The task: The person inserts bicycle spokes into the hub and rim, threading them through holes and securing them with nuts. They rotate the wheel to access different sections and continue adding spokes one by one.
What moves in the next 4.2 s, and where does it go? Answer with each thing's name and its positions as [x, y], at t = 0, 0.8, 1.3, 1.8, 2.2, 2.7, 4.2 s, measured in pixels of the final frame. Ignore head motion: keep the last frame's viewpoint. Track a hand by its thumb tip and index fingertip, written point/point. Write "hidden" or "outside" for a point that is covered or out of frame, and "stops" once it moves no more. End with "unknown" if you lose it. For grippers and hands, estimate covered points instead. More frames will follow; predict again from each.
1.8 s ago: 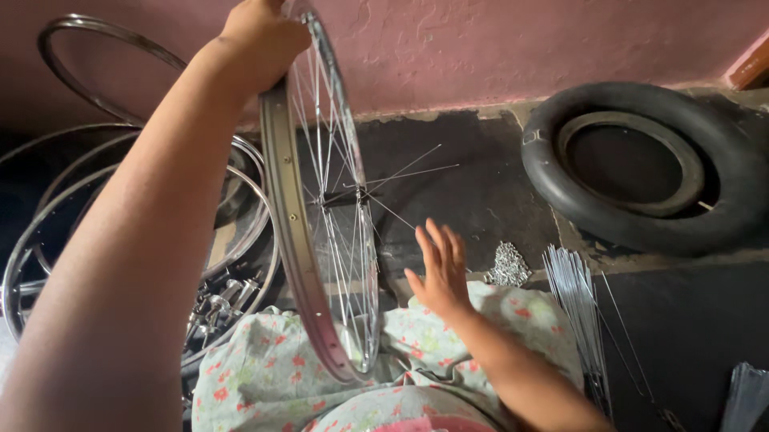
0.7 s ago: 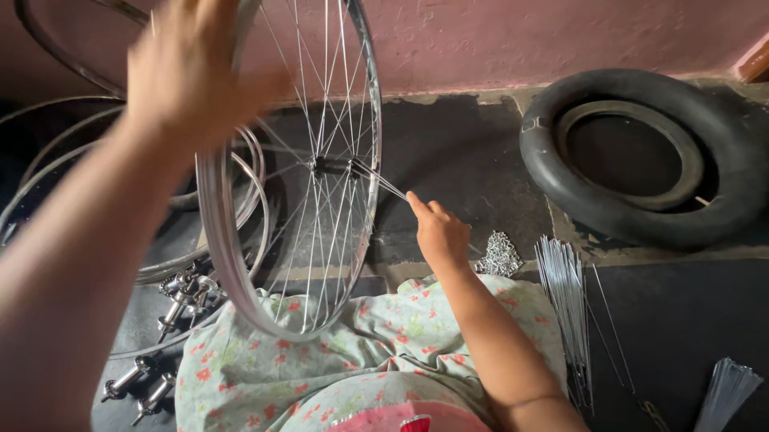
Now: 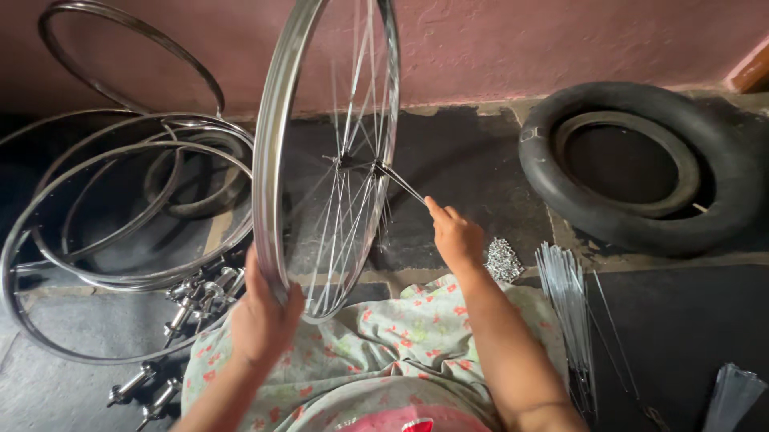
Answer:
silver spoked bicycle wheel: [336, 156] [326, 167] [313, 171] [321, 172] [326, 172] [315, 173] [269, 151]
left hand: [293, 287]/[247, 247] [250, 247]/[194, 197] [266, 62]/[268, 49] [269, 60]/[271, 56] [281, 61]/[281, 60] [283, 41]/[288, 32] [251, 26]/outside
right hand: [436, 218]/[427, 199] [431, 223]/[422, 205] [430, 217]/[428, 201] [357, 245]/[370, 197] [350, 236]/[348, 195] [422, 151]/[438, 136] [420, 144]/[426, 124]

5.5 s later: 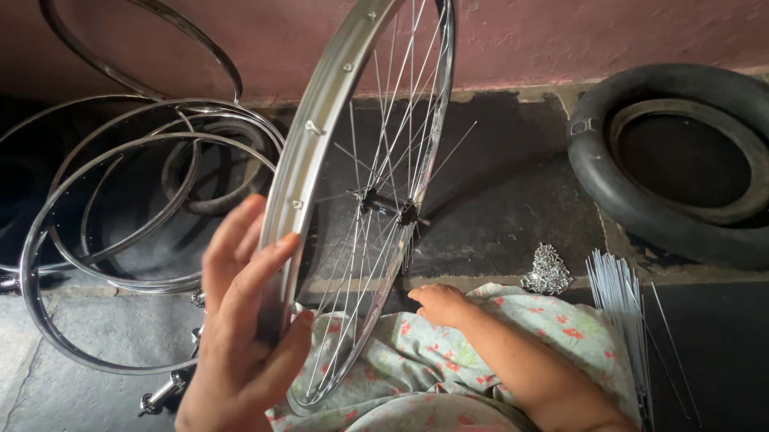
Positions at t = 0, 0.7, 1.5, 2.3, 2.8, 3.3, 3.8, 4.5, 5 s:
silver spoked bicycle wheel: [367, 194] [339, 212] [348, 205] [361, 205] [362, 206] [361, 205] [364, 210] [361, 215] [370, 216]
left hand: [307, 324]/[297, 237] [303, 340]/[254, 252] [305, 342]/[259, 254] [320, 348]/[275, 267] [328, 348]/[281, 262] [328, 349]/[282, 263] [326, 352]/[281, 265] [230, 313]/[214, 214] [243, 337]/[220, 235]
right hand: [423, 312]/[412, 295] [419, 316]/[408, 299] [417, 317]/[408, 298] [401, 287]/[398, 251] [402, 291]/[399, 251] [401, 292]/[393, 260] [405, 296]/[392, 262] [411, 294]/[399, 275] [408, 296]/[396, 277]

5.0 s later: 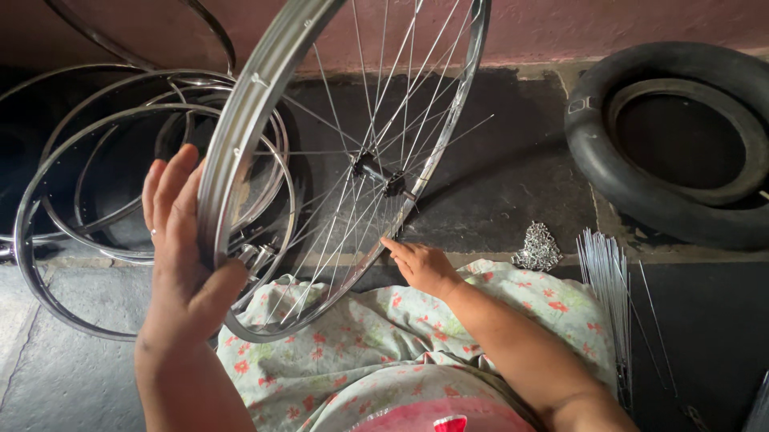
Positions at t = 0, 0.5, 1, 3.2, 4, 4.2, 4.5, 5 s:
silver spoked bicycle wheel: [354, 162] [354, 162] [347, 161] [362, 165] [374, 180] [374, 181] [368, 189] [352, 196]
left hand: [235, 270]/[212, 170] [248, 271]/[216, 170] [243, 270]/[208, 163] [277, 225]/[259, 207] [297, 315]/[274, 245] [299, 314]/[278, 245] [320, 318]/[287, 241] [314, 321]/[279, 249]
right hand: [396, 258]/[384, 239] [399, 260]/[388, 241] [399, 261]/[387, 242] [430, 279]/[423, 273] [426, 296]/[419, 288] [425, 296]/[419, 288] [426, 296]/[420, 283] [425, 291]/[418, 276]

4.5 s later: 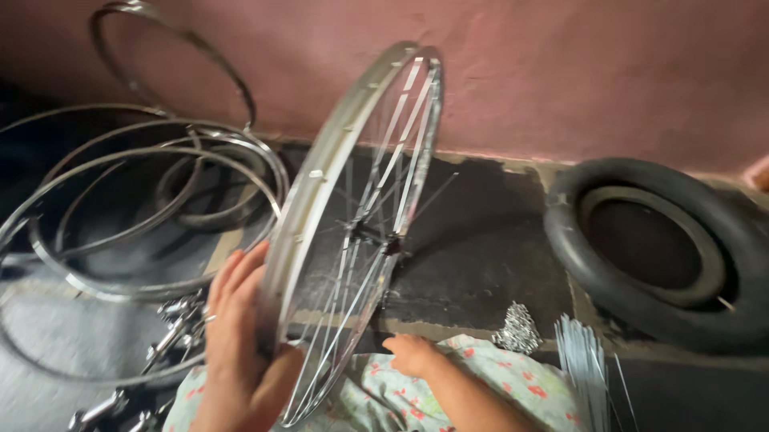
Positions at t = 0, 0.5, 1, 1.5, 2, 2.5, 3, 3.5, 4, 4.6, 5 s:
silver spoked bicycle wheel: [353, 232] [338, 235] [340, 228] [355, 229] [345, 236] [306, 233] [330, 231] [340, 222] stops
left hand: [286, 353]/[270, 267] [279, 355]/[261, 273] [269, 366]/[252, 276] [271, 356]/[253, 266] [275, 377]/[240, 284] [236, 394]/[203, 299] [264, 396]/[232, 314] [267, 379]/[239, 294] [270, 374]/[248, 289] [269, 371]/[241, 286] [261, 382]/[238, 297]
right hand: [394, 364]/[389, 349] [393, 359]/[387, 342] [409, 327]/[409, 314] [404, 333]/[402, 319] [424, 235]/[426, 225] [385, 194]/[394, 157] [394, 196]/[395, 156] [400, 202]/[398, 154] [403, 205]/[402, 154] [400, 204]/[402, 154] [400, 200]/[405, 157]

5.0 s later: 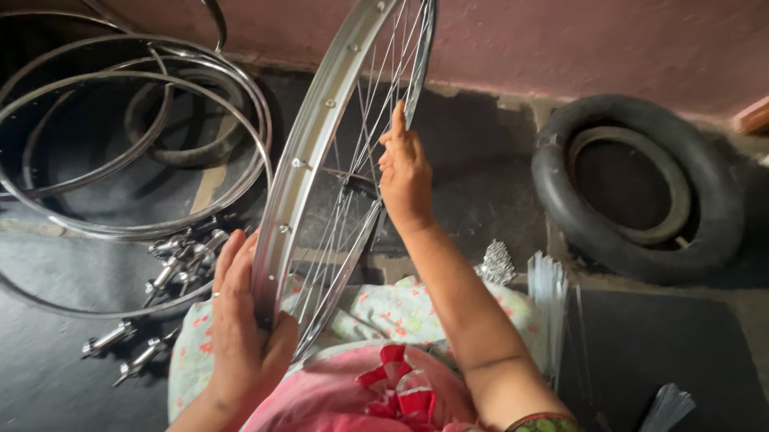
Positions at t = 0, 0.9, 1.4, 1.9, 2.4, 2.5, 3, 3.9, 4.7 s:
silver spoked bicycle wheel: [344, 178] [341, 179] [339, 175] [341, 184] [342, 184] [340, 183] [353, 191] [340, 178] [324, 191]
left hand: [277, 316]/[252, 249] [286, 279]/[257, 231] [271, 304]/[246, 236] [276, 309]/[253, 243] [256, 288]/[235, 219] [259, 288]/[237, 220] [280, 302]/[261, 237] [279, 318]/[258, 284] [333, 239]/[270, 133]
right hand: [394, 148]/[401, 107] [391, 148]/[399, 98] [387, 146]/[398, 99] [386, 109]/[400, 56] [389, 114]/[396, 59] [391, 116]/[396, 60] [386, 113]/[387, 92] [432, 35]/[400, 68] [336, 138]/[335, 143]

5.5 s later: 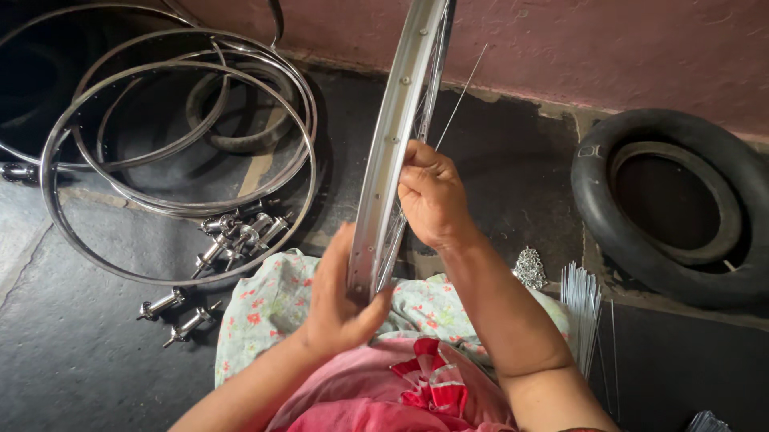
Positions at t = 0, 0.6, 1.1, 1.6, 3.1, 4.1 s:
silver spoked bicycle wheel: [396, 156] [383, 150] [381, 153] [391, 144] stops
left hand: [381, 287]/[358, 224] [382, 222]/[389, 163] [383, 218]/[386, 152] [384, 228]/[398, 163] [388, 226]/[401, 164] [388, 223]/[403, 163]
right hand: [401, 170]/[389, 158] [448, 182]/[449, 165] [522, 248]/[522, 245] [518, 262]/[526, 253] [495, 229]/[500, 232] [496, 233]/[501, 233]

